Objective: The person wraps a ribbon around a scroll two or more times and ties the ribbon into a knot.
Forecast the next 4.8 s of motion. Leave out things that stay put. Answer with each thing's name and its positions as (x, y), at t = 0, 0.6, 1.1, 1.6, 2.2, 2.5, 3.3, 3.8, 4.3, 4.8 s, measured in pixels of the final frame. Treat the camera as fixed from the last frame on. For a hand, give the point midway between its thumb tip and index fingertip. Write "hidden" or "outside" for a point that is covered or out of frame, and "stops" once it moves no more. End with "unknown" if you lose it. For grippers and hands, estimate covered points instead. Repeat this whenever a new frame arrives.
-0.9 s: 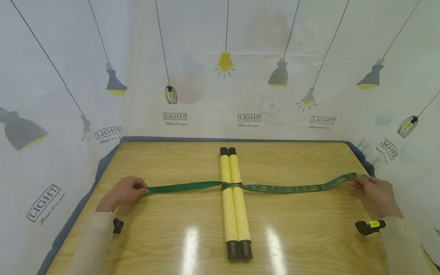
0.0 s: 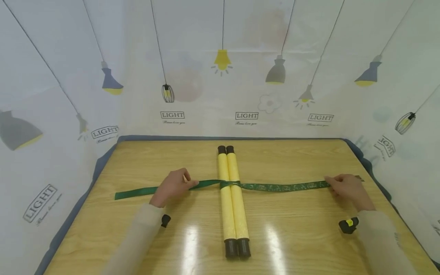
left hand: (196, 180) (208, 184) (208, 179) (209, 177) (206, 183) (211, 176) (219, 175) (220, 173) stops
right hand: (323, 179) (328, 180) (331, 179) (324, 177) (308, 161) (296, 157) (261, 149) (237, 150) (223, 154) (225, 161)

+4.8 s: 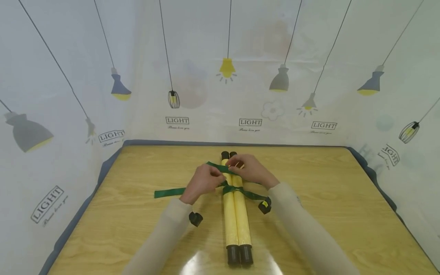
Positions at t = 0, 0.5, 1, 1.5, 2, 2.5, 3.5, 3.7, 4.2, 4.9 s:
left hand: (225, 177) (227, 176) (224, 172) (218, 161) (220, 170) (216, 170) (221, 192) (228, 195) (244, 204) (226, 177)
right hand: (228, 166) (226, 176) (227, 178) (228, 179) (229, 178) (232, 176) stops

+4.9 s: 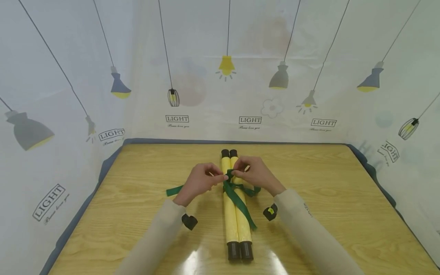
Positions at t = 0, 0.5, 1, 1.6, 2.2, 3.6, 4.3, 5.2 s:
left hand: (226, 175) (229, 172) (229, 171) (227, 171) (223, 169) (217, 168) (223, 163) (230, 184)
right hand: (233, 171) (231, 171) (232, 172) (237, 196) (254, 195) (295, 221) (273, 194) (234, 177)

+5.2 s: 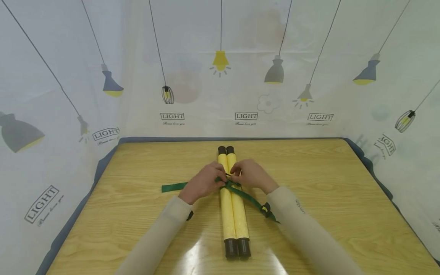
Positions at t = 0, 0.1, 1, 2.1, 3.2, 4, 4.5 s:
left hand: (227, 182) (226, 182) (228, 177) (223, 166) (216, 176) (210, 178) (208, 178)
right hand: (231, 174) (230, 175) (235, 173) (234, 177) (245, 176) (261, 176) (263, 177)

